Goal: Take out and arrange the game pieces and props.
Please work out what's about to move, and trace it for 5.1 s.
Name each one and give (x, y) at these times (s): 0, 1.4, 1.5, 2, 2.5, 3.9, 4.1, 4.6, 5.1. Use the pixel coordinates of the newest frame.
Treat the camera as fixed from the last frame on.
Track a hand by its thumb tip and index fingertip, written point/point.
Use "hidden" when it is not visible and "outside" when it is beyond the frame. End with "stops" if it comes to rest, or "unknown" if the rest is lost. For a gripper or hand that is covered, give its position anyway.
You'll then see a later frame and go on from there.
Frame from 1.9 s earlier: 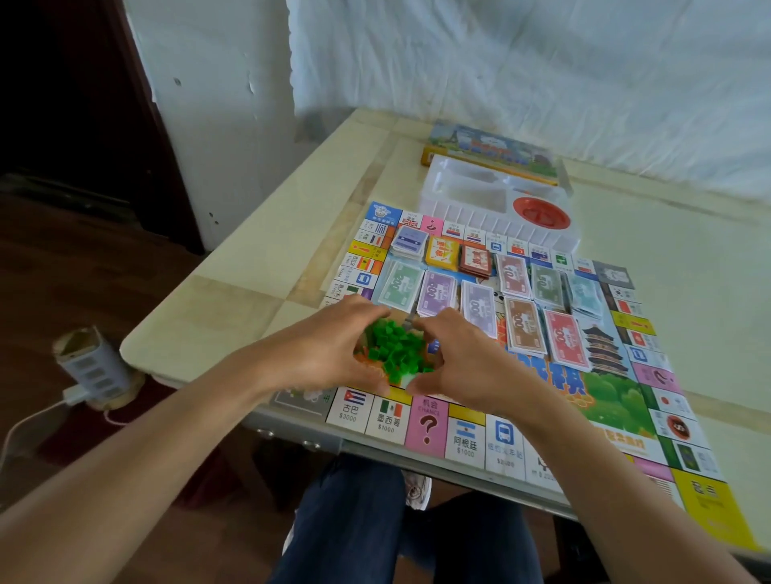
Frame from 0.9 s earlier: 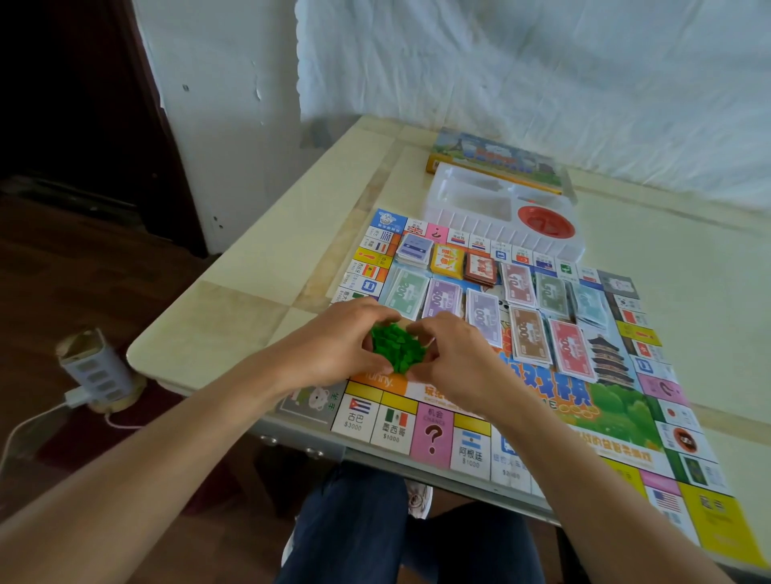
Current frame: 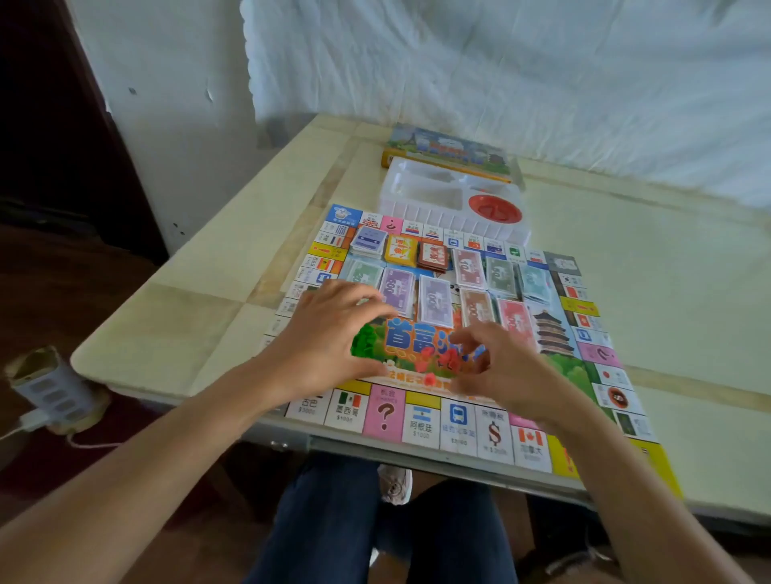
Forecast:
pile of red plastic houses: (438, 360) (406, 350) (406, 349) (401, 348) stops
left hand: (395, 364)/(403, 302) (412, 352)/(405, 327) (410, 352)/(405, 326) (348, 308)/(357, 298) (373, 298)/(386, 290) (469, 200)/(480, 197) (466, 200)/(478, 197) (458, 199)/(476, 198) (459, 198)/(477, 199)
right hand: (446, 382)/(443, 334) (406, 353)/(398, 321) (404, 352)/(397, 318) (393, 348)/(397, 313) (409, 343)/(406, 312) (508, 189)/(494, 188) (491, 187)/(487, 192) (464, 178)/(471, 188) (473, 184)/(470, 182)

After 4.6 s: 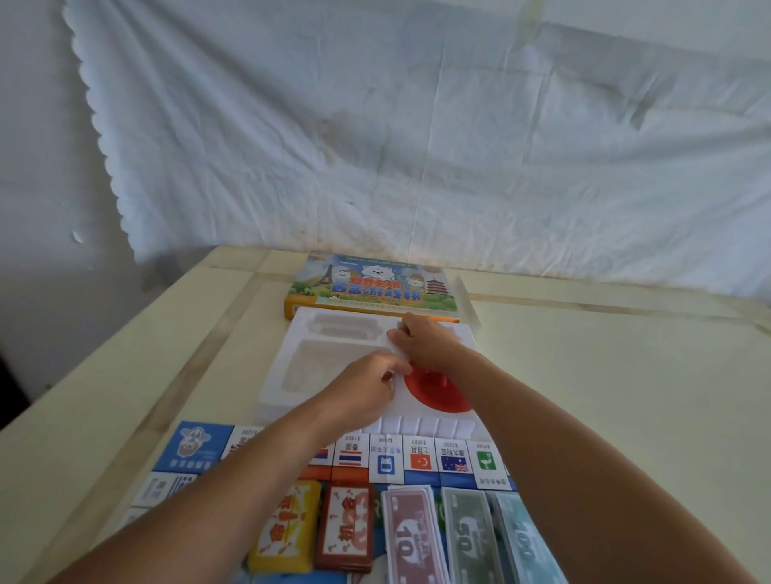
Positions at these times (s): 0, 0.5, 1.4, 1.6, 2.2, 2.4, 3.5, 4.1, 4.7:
orange pawn: hidden hidden hidden hidden (400, 409) (428, 571) outside outside outside
yellow pawn: hidden hidden hidden hidden (353, 412) (382, 583) hidden hidden hidden
green pawn: hidden hidden (398, 328) (363, 352) (361, 439) outside hidden hidden hidden
blue pawn: (404, 338) (398, 334) (386, 313) (346, 335) (329, 439) outside hidden hidden hidden
left hand: (386, 374)/(413, 365) (386, 372)/(414, 369) (361, 324)/(380, 335) (350, 319)/(379, 316) (377, 391)/(402, 395) (416, 537)/(459, 538) unknown
right hand: (393, 330)/(405, 344) (408, 336)/(402, 335) (399, 315)/(389, 314) (362, 329)/(344, 329) (408, 414)/(397, 387) (439, 559)/(435, 537) outside outside unknown

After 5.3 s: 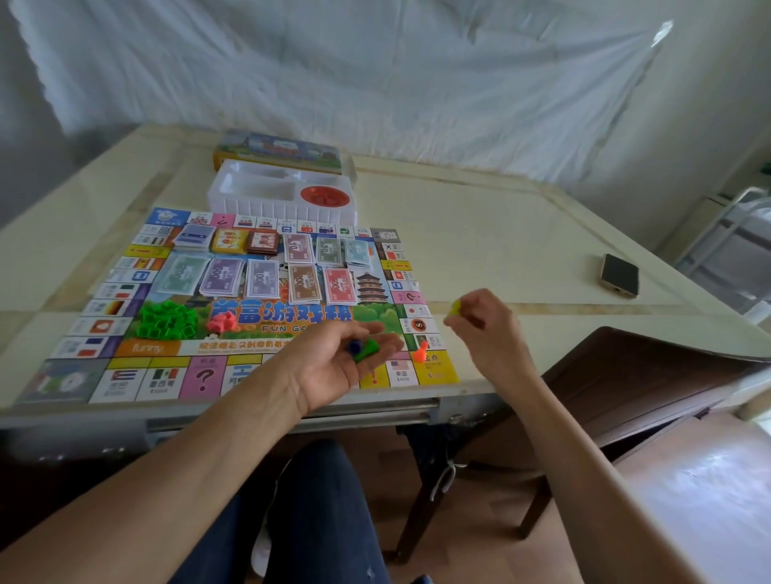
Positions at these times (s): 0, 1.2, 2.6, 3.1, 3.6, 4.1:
yellow pawn: (455, 308) hidden (440, 351) stops
green pawn: (367, 349) (381, 356) (432, 363) (433, 362) (425, 366) (425, 366)
blue pawn: (354, 347) (362, 354) (364, 359) (372, 357) (407, 357) (456, 358)
left hand: (374, 336)/(390, 330) (380, 346)/(395, 329) (368, 354)/(381, 327) (380, 353)/(383, 323) (423, 358)/(424, 298) (387, 347)/(402, 303)
right hand: (447, 313)/(450, 309) (388, 353)/(379, 344) (422, 363)/(426, 359) (423, 364)/(429, 359) (411, 359)/(412, 355) (457, 349)/(453, 350)

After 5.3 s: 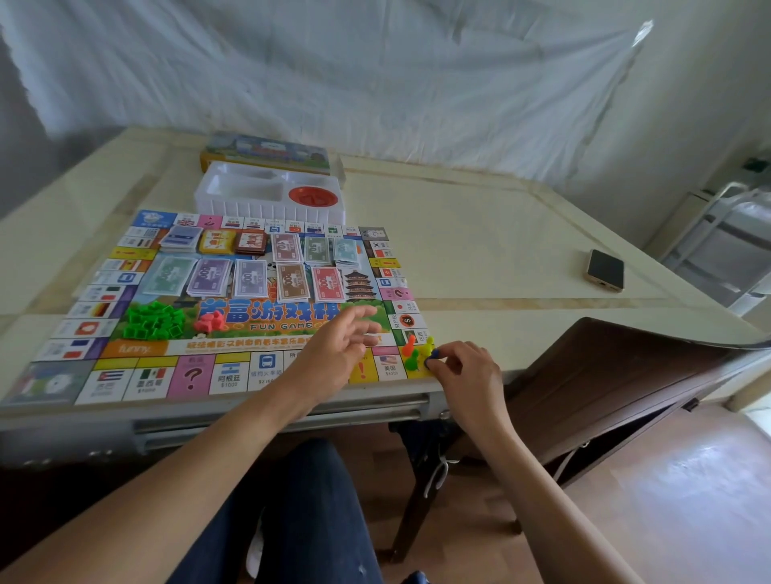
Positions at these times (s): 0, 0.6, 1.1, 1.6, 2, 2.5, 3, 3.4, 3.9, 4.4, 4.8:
round red plastic dish: (313, 196) (313, 196) (313, 196) (313, 196) (312, 195) (311, 197) (301, 178) (307, 172) (310, 238) (359, 299) (372, 326)
left hand: (360, 343)/(378, 309) (355, 321)/(372, 289) (283, 212)/(303, 192) (275, 186)/(288, 177) (284, 187)/(288, 188) (295, 196)/(286, 187) (283, 177)/(284, 168) (286, 170)/(285, 162) (284, 231)/(301, 218) (330, 307)/(331, 296) (336, 329)/(334, 316)
right hand: (430, 354)/(431, 351) (423, 318)/(421, 303) (325, 204)/(321, 197) (338, 204)/(329, 201) (329, 214)/(324, 206) (332, 211)/(323, 202) (333, 187)/(329, 175) (328, 174)/(326, 165) (334, 235)/(330, 225) (387, 297)/(385, 291) (396, 315)/(393, 309)

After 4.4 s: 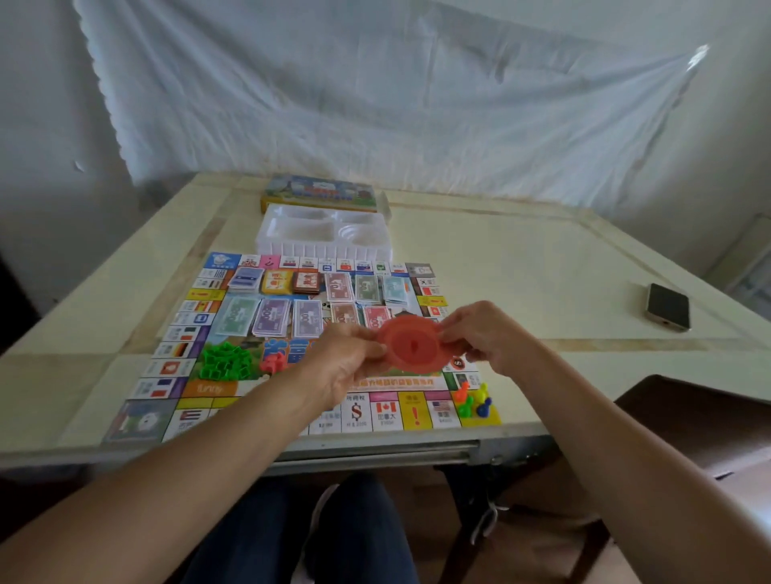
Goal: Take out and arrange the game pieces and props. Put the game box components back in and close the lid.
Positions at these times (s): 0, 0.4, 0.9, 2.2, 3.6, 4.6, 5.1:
round red plastic dish: (413, 344) (424, 369) (419, 363) hidden hidden hidden hidden
white plastic tray: (325, 232) (325, 232) (325, 232) (324, 232) (330, 196) (385, 183) (387, 187)
colorful cardboard game box: (319, 194) (319, 194) (319, 194) (319, 194) (281, 199) (241, 158) (230, 150)
left hand: (387, 353)/(387, 341) (390, 372)/(388, 358) (384, 365)/(383, 350) (267, 223)/(266, 221) (260, 192)/(251, 194) (180, 156)/(182, 171) (165, 148)/(170, 160)
right hand: (440, 342)/(438, 336) (448, 358)/(445, 352) (442, 354)/(441, 352) (380, 231)/(381, 222) (378, 203)/(371, 200) (429, 196)/(433, 187) (433, 194)/(439, 185)

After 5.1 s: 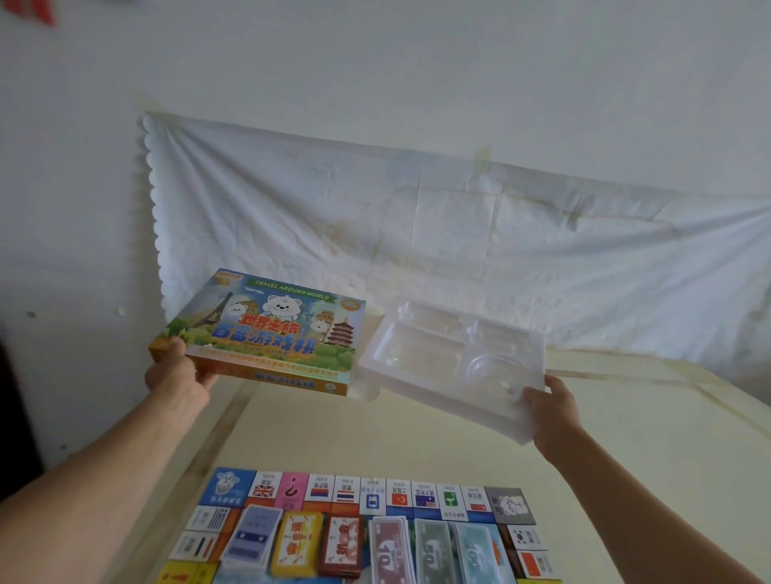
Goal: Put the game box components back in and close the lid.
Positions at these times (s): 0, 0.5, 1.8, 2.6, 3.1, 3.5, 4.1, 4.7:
white plastic tray: (454, 367) (451, 372) (443, 358) (460, 308) hidden hidden hidden hidden
colorful cardboard game box: (265, 329) (282, 327) (334, 341) (369, 337) (362, 330) (360, 341) (364, 350) (362, 351)
left hand: (185, 336)/(191, 345) (195, 333)/(188, 329) (252, 350)/(243, 349) (303, 413)/(284, 379) (329, 421)/(317, 417) (299, 253)/(290, 235) (316, 255)/(325, 251) (314, 258)/(301, 245)
right hand: (526, 393)/(529, 376) (519, 400)/(519, 379) (478, 368)/(476, 356) (474, 331)/(469, 307) (443, 303)/(442, 259) (421, 294)/(401, 255) (423, 262)/(411, 268) (438, 280)/(439, 267)

